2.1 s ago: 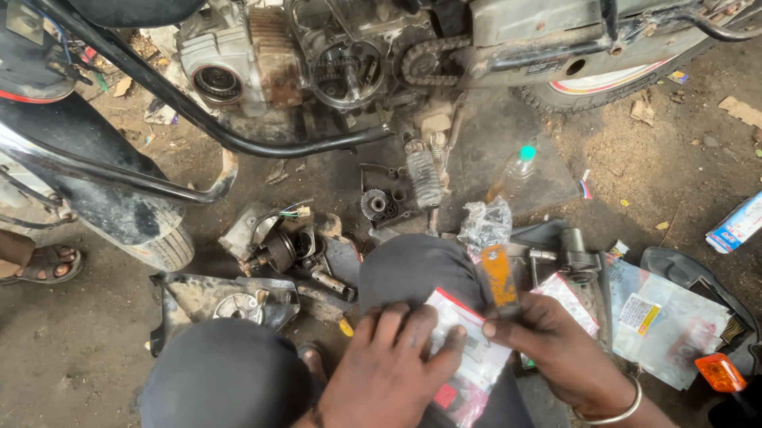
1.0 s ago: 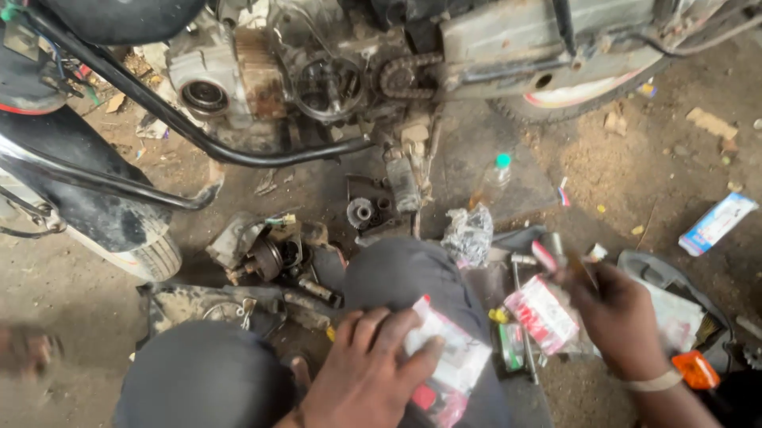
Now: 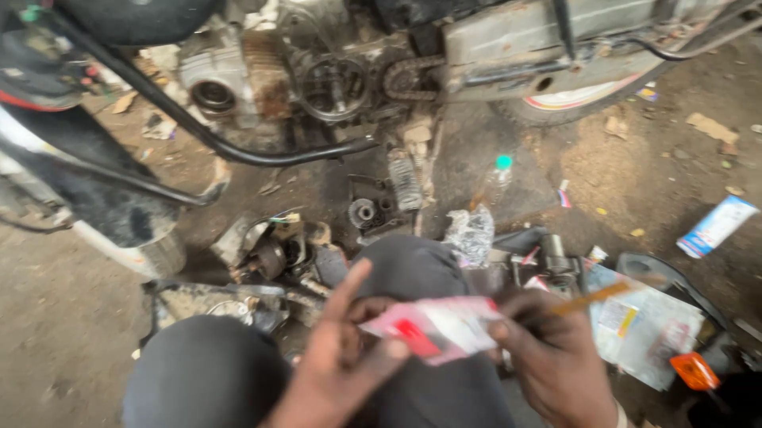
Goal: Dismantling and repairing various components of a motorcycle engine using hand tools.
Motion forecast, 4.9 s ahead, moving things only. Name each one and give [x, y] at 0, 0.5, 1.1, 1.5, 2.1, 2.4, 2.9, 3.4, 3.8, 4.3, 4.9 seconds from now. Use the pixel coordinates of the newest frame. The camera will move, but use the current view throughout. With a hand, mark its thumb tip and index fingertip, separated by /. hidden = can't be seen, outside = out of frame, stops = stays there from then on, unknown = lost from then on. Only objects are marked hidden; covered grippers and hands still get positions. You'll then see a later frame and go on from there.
white and red plastic parts packet: [435, 329] [360, 289] [462, 240] [438, 254] [418, 254] [394, 248] [376, 242] [354, 229] [335, 207] hidden hidden
orange hacksaw blade piece: [589, 298] [516, 274] [511, 290] [507, 301] stops
black rubber roller with metal centre: hidden hidden hidden hidden hidden hidden hidden hidden [361, 257] [383, 255] [367, 262]
left hand: [404, 354]/[373, 278] [334, 302]/[339, 294] [442, 229]/[434, 224] [453, 247]/[426, 218] [382, 269]/[372, 261] [345, 255]/[333, 243] [330, 231]/[326, 207] [324, 234]/[317, 203] [296, 223]/[294, 207] [331, 300]/[327, 292] [367, 286]/[351, 273]
right hand: [488, 324]/[489, 322] [497, 286]/[490, 288] [497, 231]/[445, 217] [463, 232]/[431, 215] [447, 230]/[414, 225] [444, 241]/[397, 226] [406, 225]/[380, 212] [397, 192]/[348, 203] [410, 199]/[353, 202] [449, 195]/[378, 197] [377, 271]/[375, 213]

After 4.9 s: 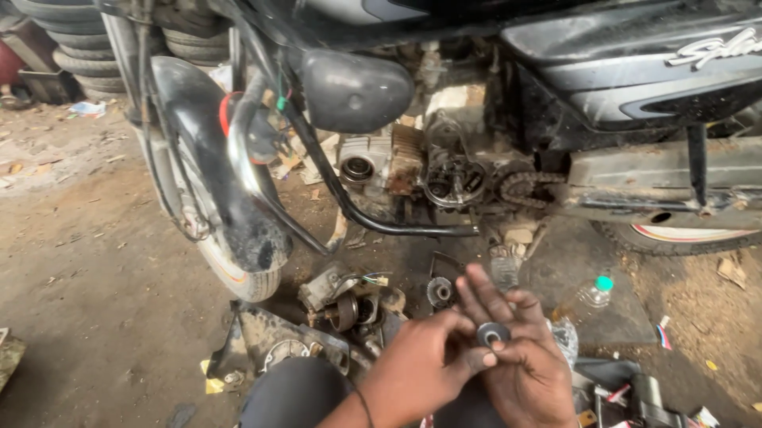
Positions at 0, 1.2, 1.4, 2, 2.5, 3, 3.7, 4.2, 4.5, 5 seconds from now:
left hand: [492, 359]/[471, 341] [284, 215]/[285, 220] [300, 226]/[294, 226] [313, 224]/[306, 225] [316, 223]/[308, 222] [318, 223]/[310, 221] [317, 222]/[307, 219] [316, 224]/[305, 221] [320, 201]/[311, 192] [327, 183]/[322, 167]
right hand: [499, 347]/[509, 296] [348, 192]/[355, 174] [348, 189]/[358, 169] [348, 189]/[363, 166] [352, 189]/[366, 165] [351, 185]/[352, 167] [346, 180]/[345, 167] [344, 184]/[342, 170] [345, 180]/[345, 170] [342, 177]/[342, 170]

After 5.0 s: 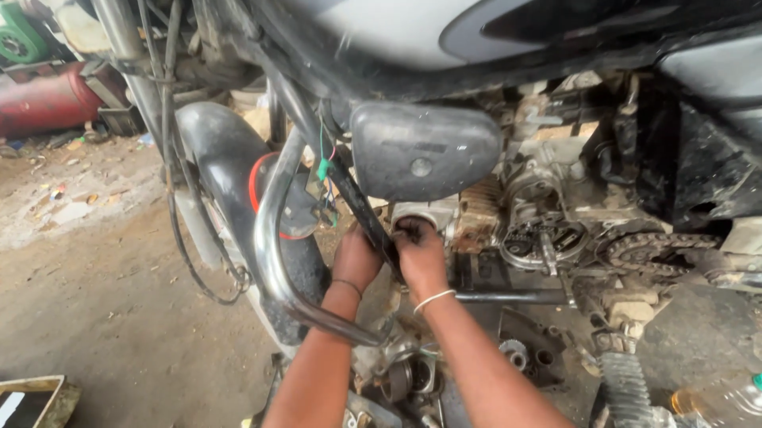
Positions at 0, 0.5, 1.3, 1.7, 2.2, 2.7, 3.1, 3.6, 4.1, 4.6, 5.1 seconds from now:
black rubber roller with metal centre: hidden hidden [421, 243] [536, 252] [539, 240] [531, 244] [526, 240] [531, 263] [529, 237] [523, 237] hidden
left hand: [381, 238]/[376, 218] [383, 236]/[378, 203] [413, 229]/[390, 202] [417, 228]/[391, 233] [414, 225]/[395, 207] [414, 231]/[397, 204] [413, 228]/[396, 205] [414, 227]/[397, 207] [414, 230]/[397, 206] [414, 229]/[397, 211] [415, 230]/[393, 212]
right hand: [399, 234]/[399, 224] [399, 232]/[399, 224] [420, 254]/[423, 231] [520, 268]/[528, 241] [532, 247]/[541, 229] [521, 242]/[528, 232] [533, 254]/[535, 246] [536, 270]/[545, 264] [524, 238]/[532, 230] [517, 241]/[531, 233] [514, 242]/[536, 233]

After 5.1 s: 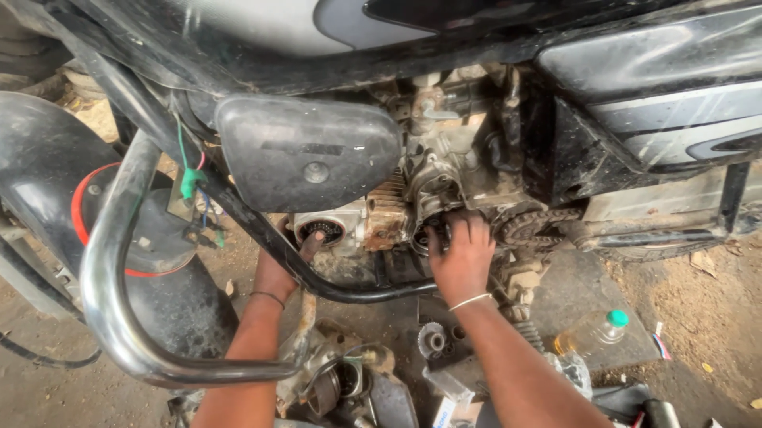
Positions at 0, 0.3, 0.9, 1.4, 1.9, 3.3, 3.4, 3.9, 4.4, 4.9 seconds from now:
left hand: [327, 237]/[299, 217] [327, 236]/[303, 219] [328, 234]/[301, 209] [329, 236]/[293, 208] [318, 235]/[297, 215] [311, 240]/[294, 216] [308, 238]/[296, 218] [304, 237]/[298, 232] [305, 239]/[298, 238] [302, 241]/[293, 241]
right hand: [431, 232]/[450, 220] [432, 226]/[450, 222] [435, 236]/[456, 217] [329, 271]/[329, 253] [326, 258]/[326, 237] [301, 252]/[303, 225] [301, 255]/[304, 228] [310, 247]/[305, 226] [302, 260]/[297, 228] [303, 266]/[295, 242]

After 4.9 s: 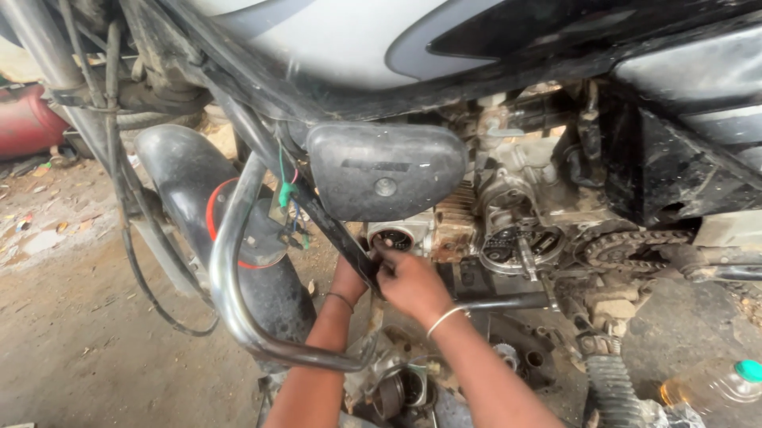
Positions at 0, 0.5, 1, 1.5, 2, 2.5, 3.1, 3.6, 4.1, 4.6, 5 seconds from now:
left hand: [381, 248]/[372, 248] [383, 248]/[379, 238] [379, 247]/[375, 227] [389, 250]/[379, 224] [396, 248]/[377, 221] [404, 249]/[384, 225] [395, 243]/[376, 239] [388, 241]/[370, 244] [391, 242]/[373, 247] [378, 244]/[370, 240] [393, 243]/[373, 236]
right hand: [382, 268]/[376, 246] [384, 265]/[382, 239] [384, 251]/[384, 235] [379, 256]/[381, 240] [415, 257]/[416, 245] [509, 256]/[527, 247] [502, 245]/[524, 231] [499, 246]/[528, 236] [495, 244]/[534, 236] [507, 242]/[536, 241] [498, 245]/[533, 239]

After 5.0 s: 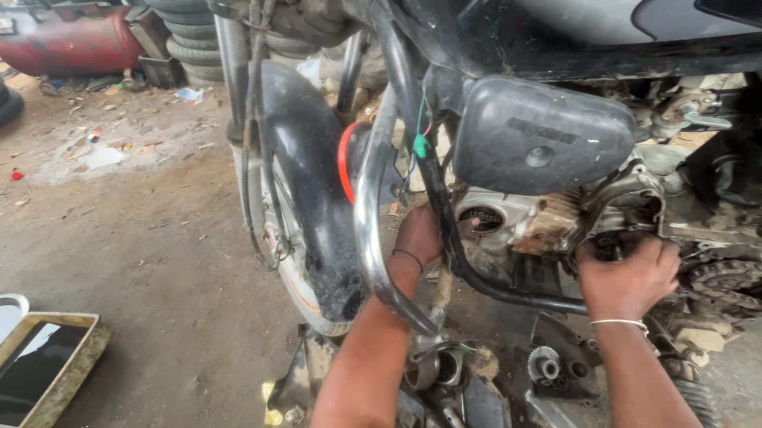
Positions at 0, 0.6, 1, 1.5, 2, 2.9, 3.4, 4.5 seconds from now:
black rubber roller with metal centre: hidden [494, 411] [488, 420] outside stops
left hand: [477, 221]/[450, 212] [475, 229]/[446, 236] [470, 238]/[441, 228] [470, 223]/[443, 221] [458, 218]/[448, 194] [466, 223]/[453, 196] [456, 222]/[446, 195] [455, 227]/[443, 199]
right hand: [583, 250]/[628, 251] [486, 396]/[512, 378] outside/[475, 426] [480, 250]/[476, 237] [481, 227]/[480, 209] [463, 244]/[478, 212] [461, 244]/[465, 221] [452, 275]/[474, 239]

